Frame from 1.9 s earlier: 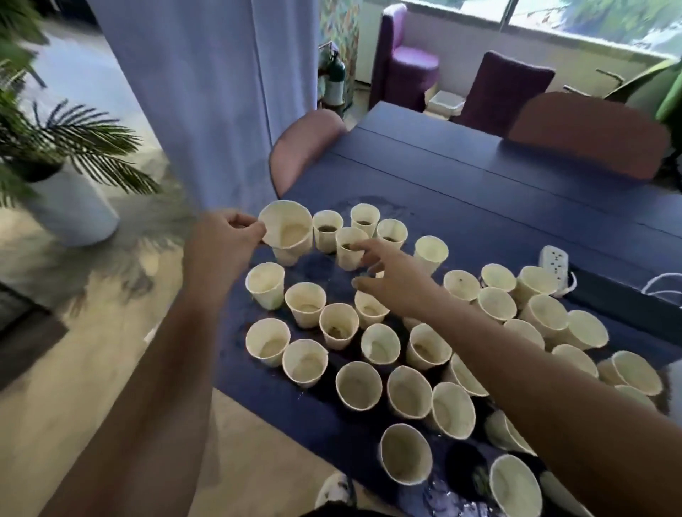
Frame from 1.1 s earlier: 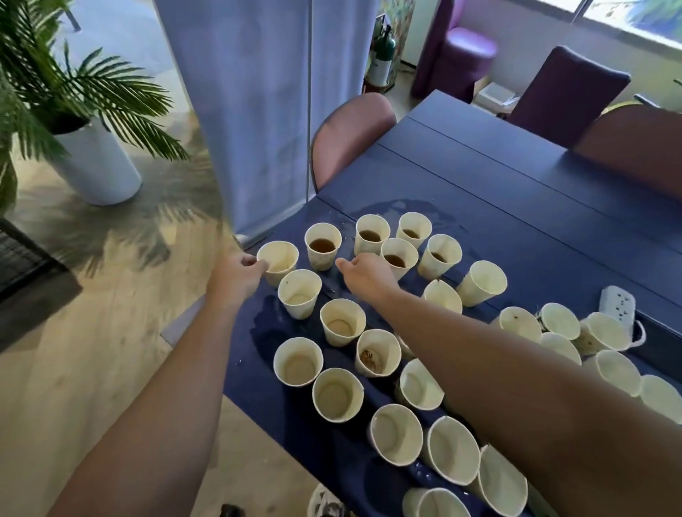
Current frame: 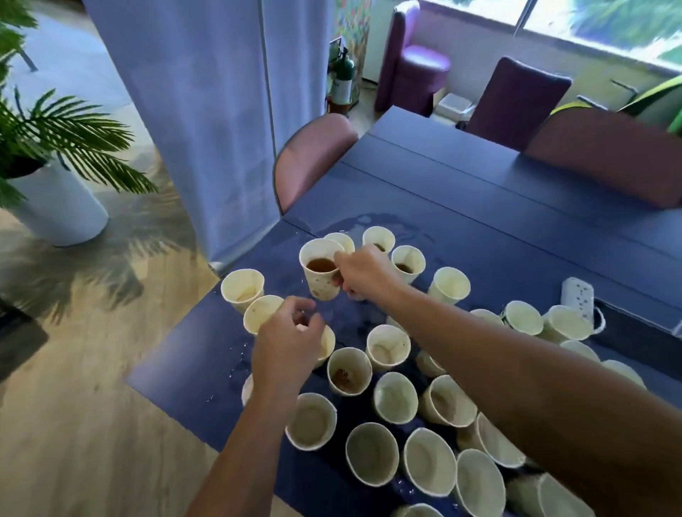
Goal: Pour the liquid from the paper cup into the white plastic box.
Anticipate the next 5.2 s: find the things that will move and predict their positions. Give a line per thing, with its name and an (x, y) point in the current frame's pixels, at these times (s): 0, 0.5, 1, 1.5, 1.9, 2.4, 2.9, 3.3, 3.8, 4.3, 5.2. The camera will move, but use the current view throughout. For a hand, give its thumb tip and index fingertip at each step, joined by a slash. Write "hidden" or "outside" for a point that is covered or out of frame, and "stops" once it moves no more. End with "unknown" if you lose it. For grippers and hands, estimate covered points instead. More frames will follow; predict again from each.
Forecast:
dotted paper cup: (322, 268) (527, 275) outside outside outside outside outside outside outside outside (412, 303)
left hand: (318, 311)/(314, 300) (534, 329)/(501, 283) outside outside outside outside outside outside outside outside (404, 350)/(378, 297)
right hand: (340, 251)/(341, 274) (579, 272)/(563, 313) outside outside outside outside outside outside outside outside (457, 284)/(441, 286)

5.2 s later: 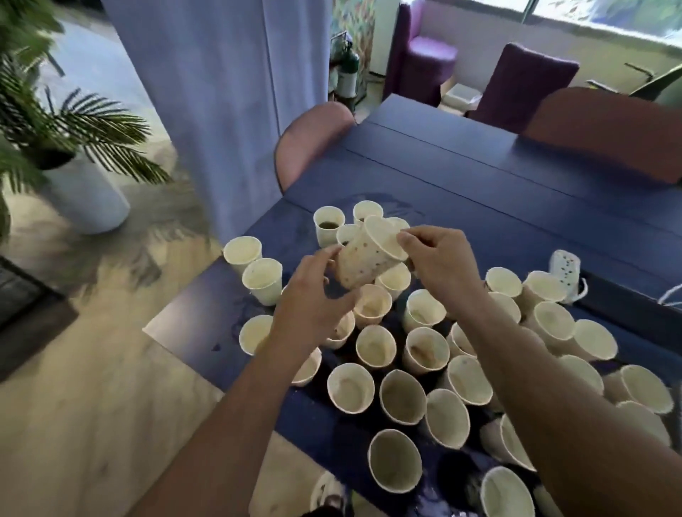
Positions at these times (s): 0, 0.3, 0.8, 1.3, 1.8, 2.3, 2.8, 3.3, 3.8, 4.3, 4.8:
dotted paper cup: (370, 253) (341, 259) (334, 279) stops
white paper cup: (346, 236) (346, 236) (346, 236) (348, 244) (369, 229) (477, 265) outside outside outside outside outside
left hand: (361, 291)/(339, 248) (303, 272)/(293, 243) (329, 237)/(325, 241) (331, 241)/(332, 249) (349, 206)/(342, 224) (465, 240)/(442, 266) outside outside outside outside outside
right hand: (403, 231)/(391, 235) (359, 241)/(356, 253) (366, 255)/(367, 249) (404, 262)/(402, 254) (410, 272)/(411, 259) (438, 296)/(478, 242) outside outside outside outside outside

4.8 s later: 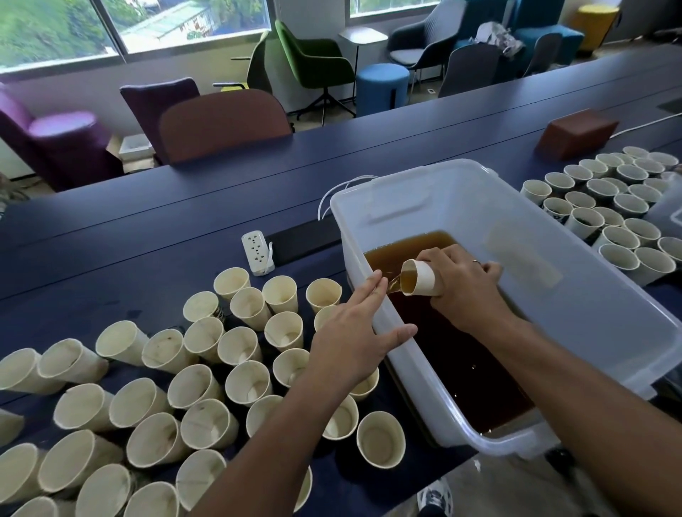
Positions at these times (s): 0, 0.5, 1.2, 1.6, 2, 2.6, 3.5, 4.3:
white paper cup: (420, 278) (419, 274) (421, 277) (422, 256) (306, 267) (20, 448) outside outside
white paper cup: (9, 426) (9, 426) (9, 426) (9, 426) (9, 426) (9, 426) (9, 426) (16, 412)
left hand: (415, 323)/(386, 270) (414, 324)/(386, 270) (415, 324)/(386, 271) (415, 323)/(389, 273) (257, 262)/(272, 266) outside outside outside
right hand: (433, 294)/(420, 257) (441, 288)/(419, 255) (446, 286)/(422, 256) (431, 278)/(433, 236) (311, 299)/(313, 237) outside/(24, 412) outside outside

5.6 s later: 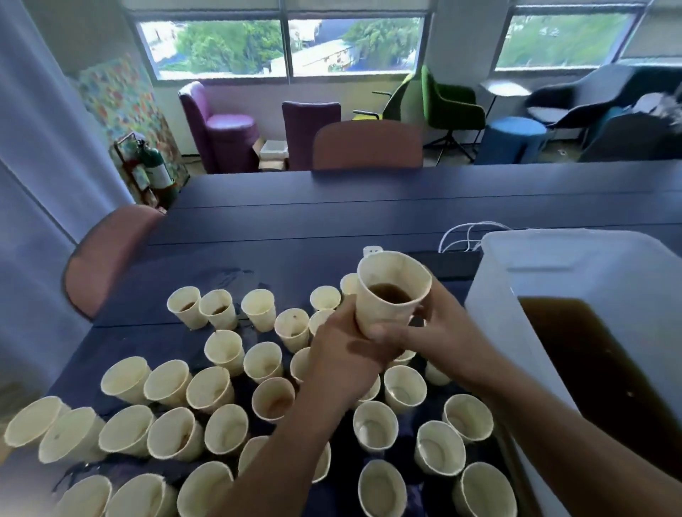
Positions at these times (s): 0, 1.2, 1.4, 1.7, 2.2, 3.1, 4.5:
white paper cup: (390, 292) (586, 336) (582, 344) (582, 348) (579, 349) (579, 341) (360, 308)
left hand: (406, 333)/(390, 311) (574, 376)/(557, 326) (574, 377)/(555, 327) (573, 380)/(554, 329) (571, 381)/(553, 329) (573, 379)/(553, 329) (339, 288)/(335, 302)
right hand: (368, 330)/(373, 278) (574, 358)/(594, 329) (580, 365)/(597, 337) (588, 372)/(602, 338) (590, 366)/(600, 334) (607, 363)/(601, 319) (357, 279)/(347, 258)

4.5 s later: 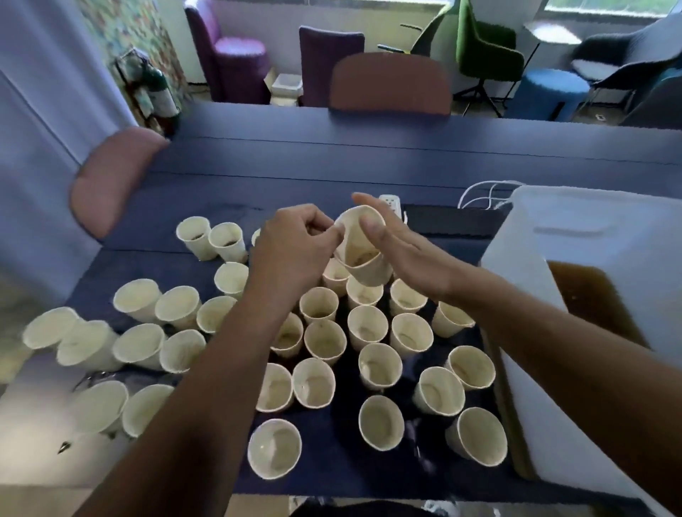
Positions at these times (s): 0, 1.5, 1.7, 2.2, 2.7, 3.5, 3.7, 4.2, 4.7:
white paper cup: (362, 245) (184, 274) stops
white paper cup: (228, 242) (218, 244) (217, 245) (219, 220) (320, 225) (552, 242) (595, 251) (602, 273) (565, 290)
left hand: (342, 222)/(337, 237) (150, 240)/(151, 232) (148, 247)/(152, 244) (185, 265)/(186, 256) (336, 258)/(305, 222) (531, 290)/(526, 246) (566, 308)/(546, 248) (567, 321)/(558, 273) (562, 322)/(552, 275)
right hand: (363, 210)/(352, 191) (225, 223)/(239, 238) (236, 229)/(236, 240) (232, 197)/(242, 209) (335, 192)/(343, 211) (517, 270)/(551, 218) (559, 265)/(595, 228) (584, 288)/(613, 261) (570, 302)/(583, 278)

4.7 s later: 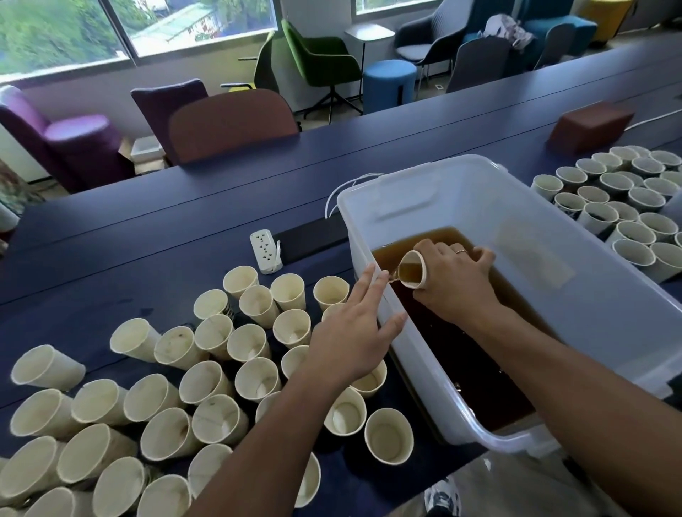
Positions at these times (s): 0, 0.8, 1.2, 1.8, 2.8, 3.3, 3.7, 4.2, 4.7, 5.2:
white paper cup: (413, 270) (406, 271) (409, 270) (425, 243) (94, 427) (120, 422) (55, 386) (42, 361) (97, 364) (97, 364)
left hand: (402, 309)/(386, 267) (403, 309)/(387, 268) (401, 309)/(385, 266) (397, 315)/(386, 275) (150, 447)/(94, 417) (166, 421)/(96, 410) (13, 491)/outside outside (17, 376)/(21, 386) (0, 370)/(3, 381)
right hand: (418, 280)/(420, 255) (428, 281)/(411, 256) (433, 283)/(416, 254) (407, 259)/(430, 230) (65, 440)/(71, 438) (119, 393)/(149, 419) (74, 353)/(79, 367) (40, 341)/(60, 350) (85, 342)/(99, 336) (85, 336)/(90, 326)

